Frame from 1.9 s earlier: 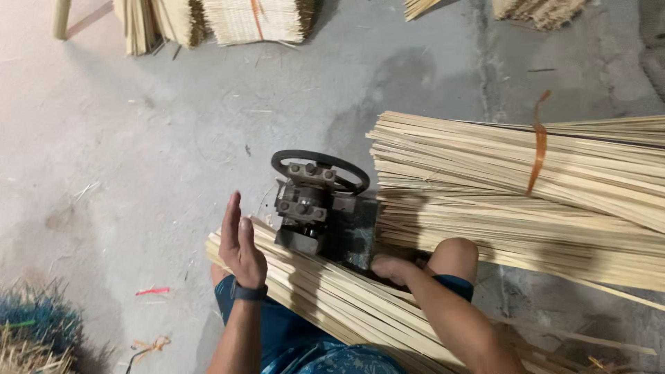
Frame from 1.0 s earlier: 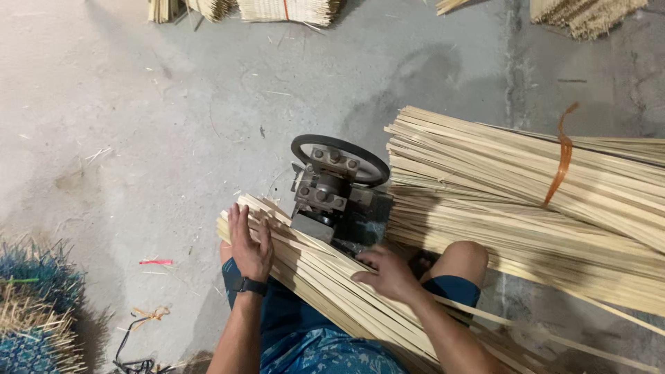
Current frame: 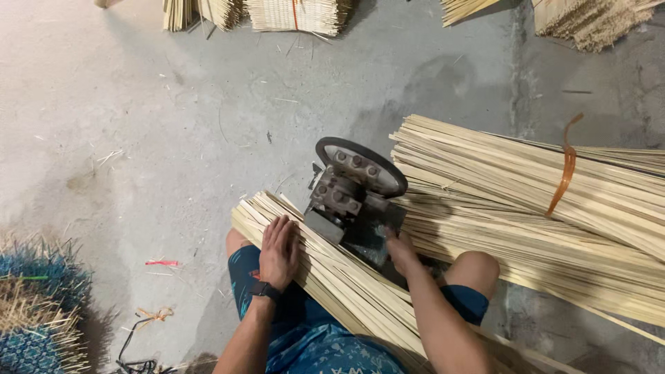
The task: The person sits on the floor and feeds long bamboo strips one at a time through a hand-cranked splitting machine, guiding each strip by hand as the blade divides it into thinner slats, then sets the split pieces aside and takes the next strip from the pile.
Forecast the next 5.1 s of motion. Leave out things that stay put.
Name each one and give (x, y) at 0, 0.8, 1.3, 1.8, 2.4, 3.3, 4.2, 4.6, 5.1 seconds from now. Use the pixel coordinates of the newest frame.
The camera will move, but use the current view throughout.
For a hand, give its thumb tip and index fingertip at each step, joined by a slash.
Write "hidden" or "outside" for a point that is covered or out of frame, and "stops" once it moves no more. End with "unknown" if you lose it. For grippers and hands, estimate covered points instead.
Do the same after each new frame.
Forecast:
bunch of thin split bamboo slats: hidden hidden hidden hidden hidden (250, 113) (233, 106) (217, 107) (255, 106)
long bamboo strip: hidden (408, 276) (471, 278) (437, 251) (257, 144) hidden hidden hidden hidden
long bamboo strip: hidden hidden hidden hidden (466, 290) (457, 255) (168, 102) hidden hidden
long bamboo strip: hidden hidden hidden hidden hidden hidden (505, 298) (470, 266) (300, 175)
left hand: (298, 235)/(294, 218) (301, 245)/(289, 221) (285, 205)/(278, 192) (289, 166)/(283, 160) (285, 155)/(289, 151) (282, 159)/(286, 161) (261, 143)/(266, 142) (251, 149)/(259, 151) (284, 154)/(290, 159)
right hand: (384, 222)/(394, 226) (431, 286)/(429, 283) (495, 291)/(497, 288) (449, 259)/(446, 249) (405, 279)/(406, 272) (430, 271)/(436, 255) (516, 305)/(515, 297) (461, 276)/(462, 259) (377, 290)/(381, 279)

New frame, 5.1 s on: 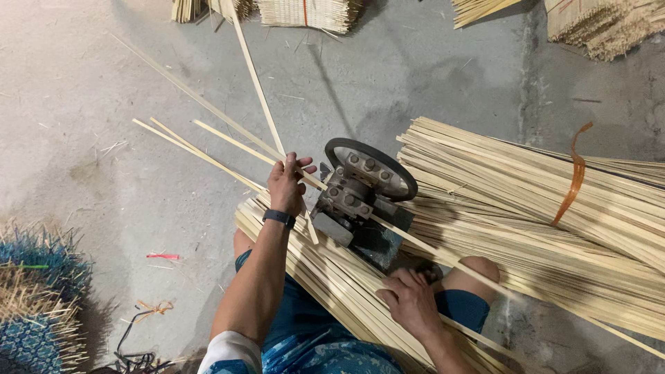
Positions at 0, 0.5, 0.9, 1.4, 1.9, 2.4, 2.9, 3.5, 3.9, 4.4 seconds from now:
bunch of thin split bamboo slats: (264, 104) (245, 105) (214, 110) (249, 116) (261, 111) (242, 111) (216, 107) (261, 113) (255, 111) (230, 118)
long bamboo strip: (306, 175) (162, 92) hidden hidden hidden hidden hidden hidden hidden hidden
long bamboo strip: (436, 315) (490, 312) (511, 307) (482, 286) (318, 183) (170, 90) hidden hidden hidden hidden
long bamboo strip: hidden hidden hidden hidden (435, 307) (523, 331) (504, 304) (292, 162) (178, 95) hidden
long bamboo strip: hidden hidden hidden hidden hidden hidden hidden (421, 301) (513, 320) (498, 299)
left hand: (291, 153)/(297, 158) (271, 140)/(275, 145) (242, 149)/(254, 144) (283, 159)/(285, 167) (289, 156)/(295, 159) (269, 144)/(276, 146) (255, 148)/(260, 156) (287, 152)/(292, 160) (280, 145)/(287, 153) (262, 150)/(266, 156)
right hand: (380, 293)/(383, 282) (489, 316)/(486, 306) (512, 310)/(516, 299) (483, 297)/(486, 279) (412, 295)/(412, 290) (532, 337)/(534, 330) (495, 304)/(499, 296) (409, 297)/(413, 283) (518, 329)/(512, 314) (494, 305)/(497, 294)

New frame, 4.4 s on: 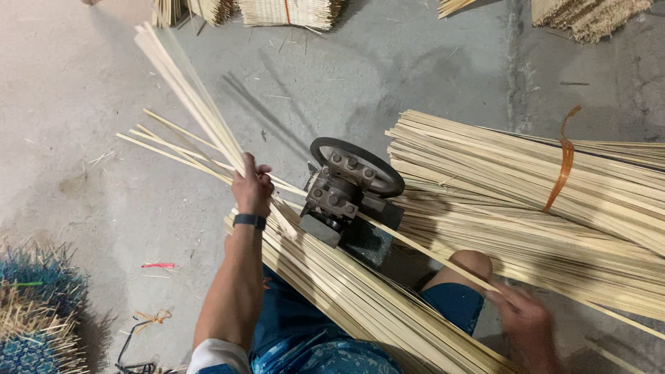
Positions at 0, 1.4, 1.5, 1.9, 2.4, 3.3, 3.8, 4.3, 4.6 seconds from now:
bunch of thin split bamboo slats: (213, 123) (201, 113) (201, 113) (233, 119) (252, 126) (210, 125) (243, 121) (241, 118) (217, 116)
long bamboo strip: hidden (514, 320) (514, 307) (487, 283) (308, 187) hidden hidden hidden hidden
dark bamboo strip: hidden hidden hidden hidden hidden (486, 285) (309, 187) (160, 105) (140, 111)
long bamboo strip: hidden hidden hidden hidden hidden hidden hidden (449, 306) (510, 315)
left hand: (248, 153)/(253, 159) (239, 149)/(244, 153) (240, 150)/(245, 153) (270, 163)/(268, 165) (279, 159)/(279, 163) (238, 150)/(247, 154) (280, 161)/(276, 161) (275, 157)/(271, 158) (248, 149)/(250, 151)
right hand: (489, 295)/(492, 284) (543, 312)/(545, 298) (548, 312)/(552, 301) (491, 293)/(492, 279) (402, 288)/(400, 284) (486, 282)/(488, 279) (408, 296)/(410, 287) (449, 312)/(450, 308) (545, 341)/(536, 317)

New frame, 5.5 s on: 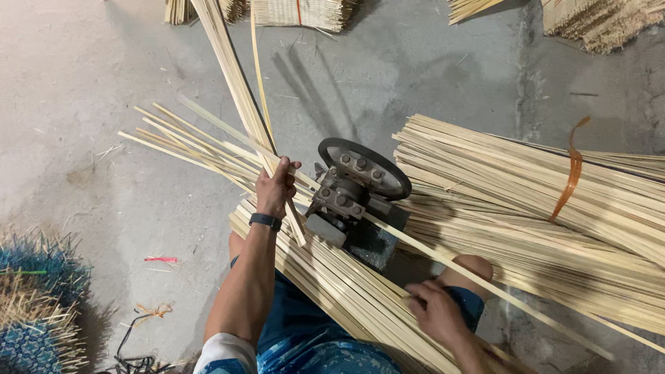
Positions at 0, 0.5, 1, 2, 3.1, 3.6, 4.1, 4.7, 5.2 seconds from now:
bunch of thin split bamboo slats: (250, 116) (242, 115) (214, 119) (251, 122) (126, 290) (137, 269) stops
long bamboo strip: (390, 229) (200, 111) hidden hidden hidden hidden hidden hidden hidden
long bamboo strip: hidden (493, 313) (507, 303) (205, 112) hidden hidden hidden hidden hidden
dark bamboo strip: hidden hidden hidden hidden (429, 283) (502, 311) (525, 297) (314, 185) (195, 103)
left hand: (286, 158)/(287, 163) (278, 154)/(278, 157) (251, 146)/(253, 148) (288, 155)/(284, 157) (193, 304)/(174, 331) (249, 199)/(245, 191) (295, 177)/(295, 169) (291, 160)/(295, 155) (286, 151)/(289, 146)
right hand: (409, 301)/(409, 290) (494, 316)/(487, 304) (522, 314)/(526, 306) (415, 296)/(414, 293) (418, 271)/(421, 266) (520, 305)/(526, 301) (552, 308)/(559, 304) (397, 291)/(399, 283) (504, 319)/(502, 308)

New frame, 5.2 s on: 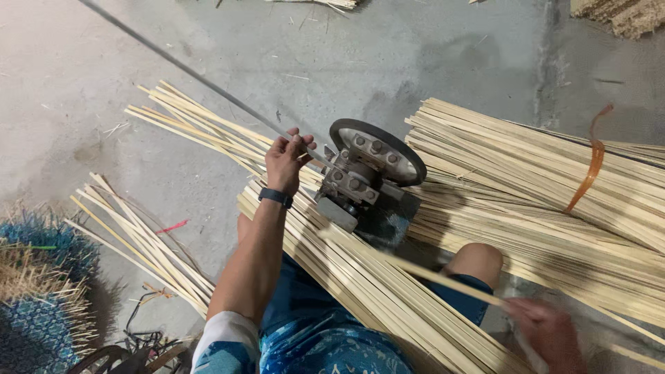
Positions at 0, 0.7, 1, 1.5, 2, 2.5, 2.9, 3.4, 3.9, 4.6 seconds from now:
bunch of thin split bamboo slats: hidden hidden hidden hidden (212, 82) (251, 90) (274, 90) (258, 86) (238, 88) (257, 90)
dark bamboo strip: (203, 80) (244, 95) (257, 92) (260, 88) hidden hidden hidden hidden hidden hidden
long bamboo strip: (494, 300) (509, 284) (442, 241) (261, 125) (206, 99) hidden hidden hidden hidden hidden
long bamboo strip: hidden hidden hidden (445, 286) (543, 309) (443, 238) (288, 139) (207, 98) hidden hidden
long bamboo strip: hidden hidden hidden hidden hidden hidden (440, 294) (540, 307) (450, 244) (180, 69)
left hand: (295, 133)/(298, 127) (282, 140)/(285, 144) (295, 143)/(298, 147) (294, 138)/(301, 137) (261, 126)/(270, 126) (293, 137)/(293, 142) (300, 137)/(301, 144) (286, 127)/(290, 132) (277, 131)/(282, 139) (286, 129)/(289, 133)
right hand: (511, 310)/(510, 299) (514, 287)/(517, 282) (429, 265)/(430, 252) (433, 285)/(434, 280) (563, 320)/(563, 319) (437, 271)/(441, 263) (420, 282)/(420, 278) (554, 314)/(559, 309) (434, 264)/(435, 261) (525, 309)/(524, 302)

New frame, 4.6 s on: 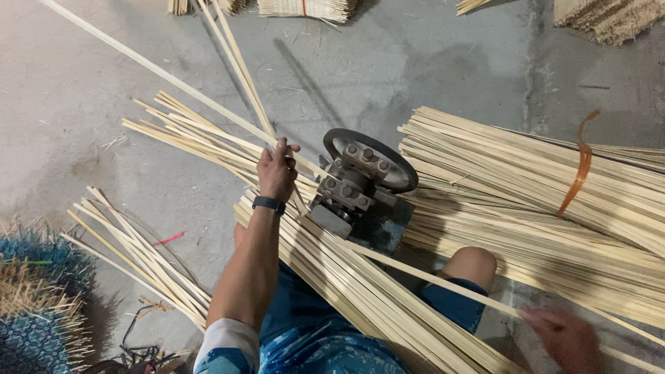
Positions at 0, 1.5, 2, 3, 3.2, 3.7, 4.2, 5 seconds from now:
bunch of thin split bamboo slats: (253, 102) (267, 103) (257, 104) (257, 106) (255, 105) (219, 99) (248, 101) (248, 110)
long bamboo strip: (509, 310) (311, 171) (180, 88) hidden hidden hidden hidden hidden
long bamboo strip: hidden (434, 299) (539, 308) (262, 134) (198, 96) hidden hidden hidden
long bamboo strip: hidden hidden hidden (427, 298) (483, 297) (501, 284) (381, 207) (175, 95)
left hand: (282, 139)/(284, 143) (290, 145)/(291, 154) (283, 140)/(284, 151) (287, 142)/(286, 140) (284, 141)/(283, 139) (256, 139)/(263, 141) (293, 145)/(286, 145) (287, 145)/(279, 140)
right hand: (522, 312)/(521, 305) (408, 287)/(409, 285) (554, 314)/(559, 311) (395, 276)/(394, 274) (461, 290)/(457, 282) (503, 290)/(505, 280) (359, 303)/(391, 251) (378, 338)/(395, 277)

